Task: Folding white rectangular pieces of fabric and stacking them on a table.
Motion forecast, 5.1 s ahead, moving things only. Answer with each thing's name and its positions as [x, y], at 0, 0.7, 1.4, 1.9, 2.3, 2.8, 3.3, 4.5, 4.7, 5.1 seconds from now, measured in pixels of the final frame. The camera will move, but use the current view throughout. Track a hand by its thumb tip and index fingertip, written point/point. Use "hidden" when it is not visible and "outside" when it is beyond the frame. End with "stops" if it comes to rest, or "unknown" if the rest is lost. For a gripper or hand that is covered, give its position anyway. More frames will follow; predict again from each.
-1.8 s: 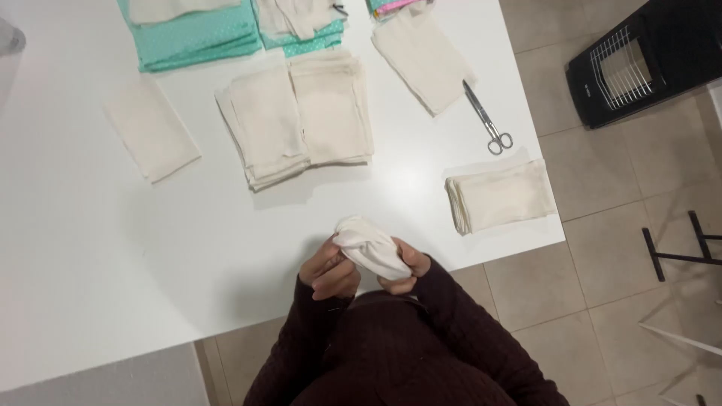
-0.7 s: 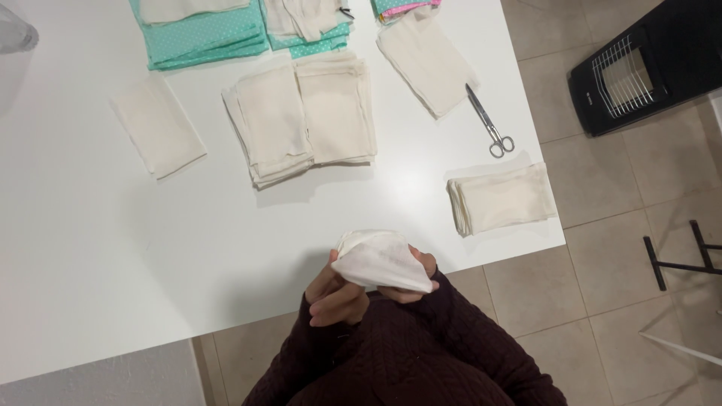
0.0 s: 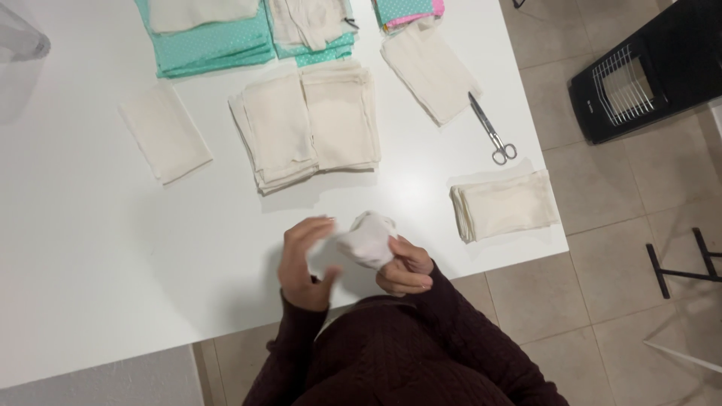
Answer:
white fabric piece: [368, 239] [357, 236] [391, 209] [378, 223] [402, 230] [405, 231] [402, 226] [392, 252] [394, 249] [400, 264]
left hand: [346, 271]/[332, 227] [310, 231]/[315, 231] [373, 234]/[378, 211] [362, 224]/[335, 197] [401, 237]/[397, 232] [396, 231]/[401, 229] [375, 222]/[382, 225] [390, 242]/[391, 235] [396, 245]/[397, 236] [398, 249]/[395, 246]
right hand: [392, 231]/[369, 255] [395, 211]/[378, 207] [420, 220]/[429, 220] [418, 222]/[410, 220] [407, 240]/[405, 229] [403, 240]/[405, 233] [426, 226]/[415, 230] [394, 245]/[398, 242] [397, 245]/[402, 242] [408, 234]/[410, 231]

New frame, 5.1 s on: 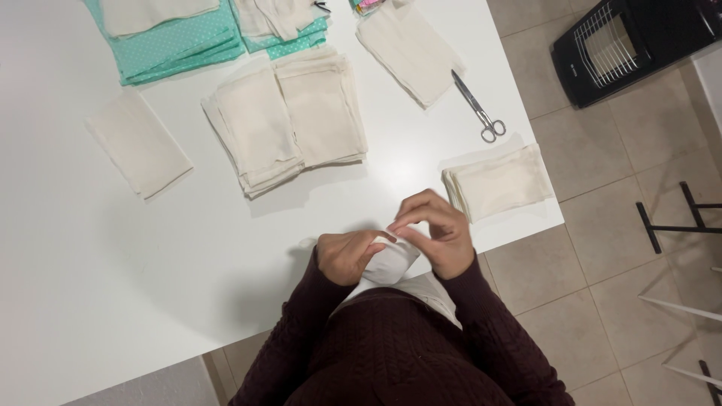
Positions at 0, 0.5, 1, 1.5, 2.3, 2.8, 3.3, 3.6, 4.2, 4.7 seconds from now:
white fabric piece: [388, 258] [378, 251] [406, 229] [394, 241] [426, 247] [433, 186] [423, 201] stops
white fabric piece: [255, 126] [255, 126] [255, 126] [255, 126] [255, 126] [255, 126] [252, 122] [249, 112] [324, 240] [317, 236]
left hand: [384, 244]/[382, 241] [379, 232]/[360, 232] [377, 224]/[369, 219] [346, 214]/[352, 221] [334, 241]/[321, 205] [298, 238]/[278, 211] [289, 170]/[287, 152] [267, 155]/[268, 154] [291, 215]/[281, 201] [364, 259]/[359, 259]
right hand: [394, 228]/[396, 224] [408, 218]/[390, 210] [445, 198]/[444, 204] [440, 215]/[444, 218] [464, 224]/[468, 224] [483, 184]/[476, 180] [468, 235]/[472, 239] [409, 216]/[413, 207] [365, 246]/[368, 236] [373, 250]/[373, 240]

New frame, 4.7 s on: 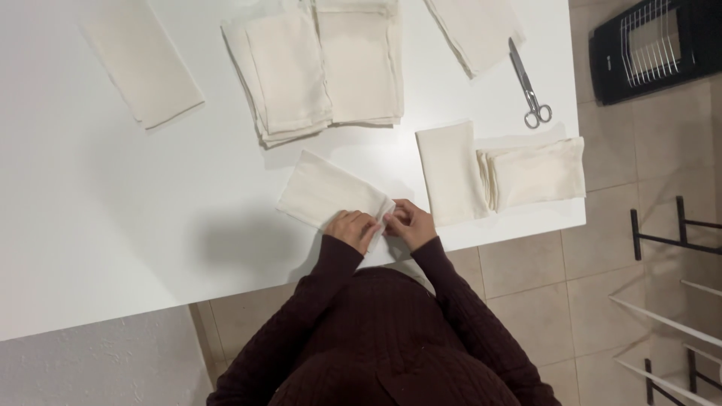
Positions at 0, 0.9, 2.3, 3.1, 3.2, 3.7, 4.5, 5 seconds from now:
white fabric piece: [332, 196] [361, 200] [333, 216] [344, 231] [368, 222] [361, 240] [360, 263] [374, 259]
left hand: [375, 228]/[370, 228] [365, 227]/[368, 217] [336, 194]/[316, 184] [354, 212]/[333, 200] [358, 220]/[348, 219] [345, 256]/[356, 254] [317, 222]/[320, 278] [318, 238]/[360, 274]
right hand: [385, 220]/[386, 209] [372, 209]/[376, 204] [342, 235]/[343, 236] [359, 237]/[359, 240] [381, 203]/[391, 201] [356, 213]/[354, 196] [400, 290]/[322, 240] [410, 224]/[385, 257]

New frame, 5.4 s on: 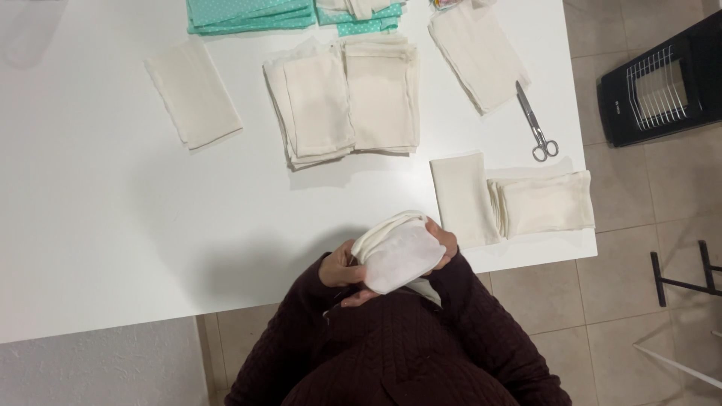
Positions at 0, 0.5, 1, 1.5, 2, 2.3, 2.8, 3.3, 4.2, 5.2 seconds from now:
white fabric piece: [398, 253] [394, 251] [388, 257] [381, 234] [374, 226] [371, 228] [375, 210] [376, 220] [381, 223] [388, 237]
left hand: [362, 264]/[381, 269] [359, 268]/[382, 273] [348, 249]/[376, 255] [341, 222]/[361, 217] [361, 239]/[356, 229] [319, 226]/[320, 216] [324, 236]/[331, 246] [373, 240]/[372, 210] [392, 233]/[388, 204] [404, 228]/[404, 222]
right hand: [435, 218]/[440, 258] [421, 216]/[413, 252] [433, 230]/[428, 265] [428, 218]/[389, 253] [379, 225]/[380, 216] [421, 212]/[417, 212] [418, 228]/[414, 224] [406, 226]/[419, 209] [405, 227]/[398, 222] [419, 215]/[423, 211]

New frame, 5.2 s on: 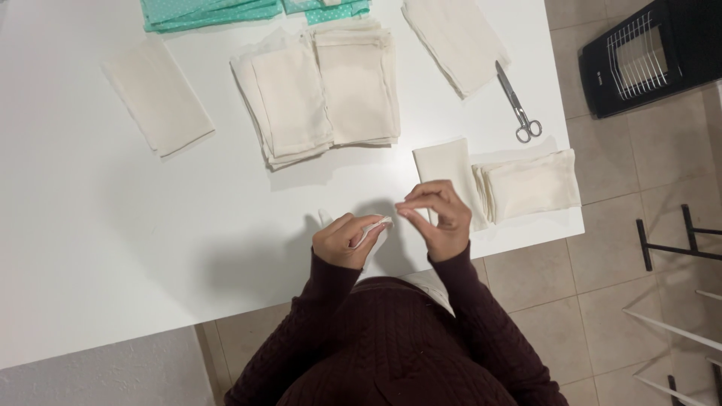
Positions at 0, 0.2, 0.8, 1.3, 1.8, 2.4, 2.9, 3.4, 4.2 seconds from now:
white fabric piece: [368, 236] [354, 245] [300, 271] [370, 250] [414, 282] [407, 231] [473, 235] [446, 211] [429, 190]
left hand: [383, 225]/[383, 220] [365, 232]/[361, 227] [305, 280]/[304, 272] [341, 254]/[337, 252] [408, 274]/[408, 265] [440, 274]/[436, 263] [427, 221]/[441, 195] [417, 204]/[421, 193] [414, 165]/[408, 148]
right hand: [399, 210]/[403, 205] [400, 178]/[405, 174] [262, 201]/[248, 198] [404, 256]/[399, 251] [413, 286]/[413, 269] [437, 235]/[405, 237] [480, 246]/[475, 227] [432, 252]/[442, 229] [453, 225]/[456, 220]

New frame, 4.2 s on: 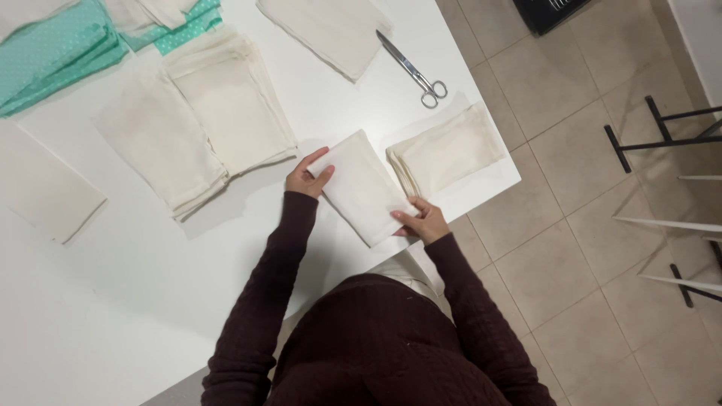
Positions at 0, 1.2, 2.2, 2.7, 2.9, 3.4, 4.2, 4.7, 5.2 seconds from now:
white fabric piece: [361, 188] [374, 195] stops
white fabric piece: [165, 142] [165, 142] [212, 175] [234, 200] [249, 216] [241, 248] [240, 269] [246, 272] [216, 290]
left hand: [334, 170]/[326, 152] [260, 159]/[254, 149] [234, 215]/[237, 210] [227, 213]/[214, 210] [251, 235]/[243, 243] [215, 257]/[207, 257] [216, 279]/[203, 270] [237, 275]/[222, 279] [178, 284]/[168, 276]
right hand: [397, 215]/[400, 207] [334, 203]/[337, 167] [247, 204]/[251, 162] [250, 219]/[257, 220] [254, 217]/[254, 205] [245, 239]/[262, 246] [239, 264]/[263, 268] [227, 259]/[239, 267] [208, 303]/[219, 303]

